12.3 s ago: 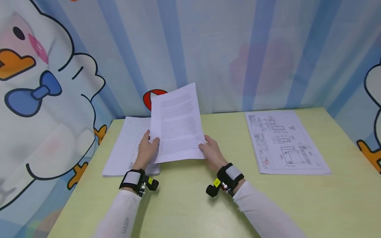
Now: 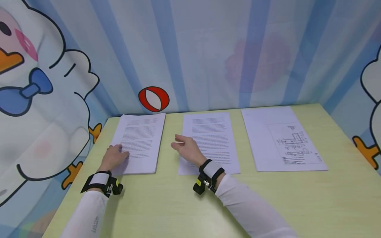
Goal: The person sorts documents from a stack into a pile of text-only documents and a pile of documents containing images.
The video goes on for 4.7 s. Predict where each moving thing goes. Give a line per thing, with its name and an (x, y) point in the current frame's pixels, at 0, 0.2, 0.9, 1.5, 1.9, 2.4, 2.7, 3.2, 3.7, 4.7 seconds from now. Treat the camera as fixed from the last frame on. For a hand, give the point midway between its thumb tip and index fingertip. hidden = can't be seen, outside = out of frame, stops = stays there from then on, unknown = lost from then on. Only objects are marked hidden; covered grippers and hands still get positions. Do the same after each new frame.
sheet of text paragraphs: (136, 143) (137, 143) (143, 142) (150, 139) (154, 130) (168, 119) (181, 119) (203, 129) (207, 139) (208, 142)
left hand: (128, 148) (129, 148) (133, 148) (138, 143) (136, 139) (150, 130) (161, 127) (177, 133) (183, 140) (185, 142)
right hand: (175, 138) (170, 142) (162, 148) (170, 144) (177, 137) (195, 129) (207, 130) (225, 140) (228, 147) (230, 147)

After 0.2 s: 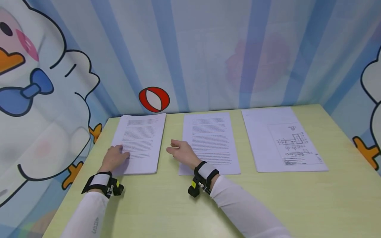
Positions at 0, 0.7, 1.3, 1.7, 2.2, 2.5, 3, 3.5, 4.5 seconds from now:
sheet of text paragraphs: (137, 143) (144, 142) (150, 140) (154, 130) (168, 119) (182, 119) (203, 130) (207, 139) (209, 142)
left hand: (129, 148) (133, 148) (138, 144) (137, 139) (150, 130) (162, 127) (178, 133) (184, 140) (185, 142)
right hand: (171, 142) (162, 148) (170, 145) (177, 137) (195, 129) (207, 130) (225, 140) (229, 147) (230, 147)

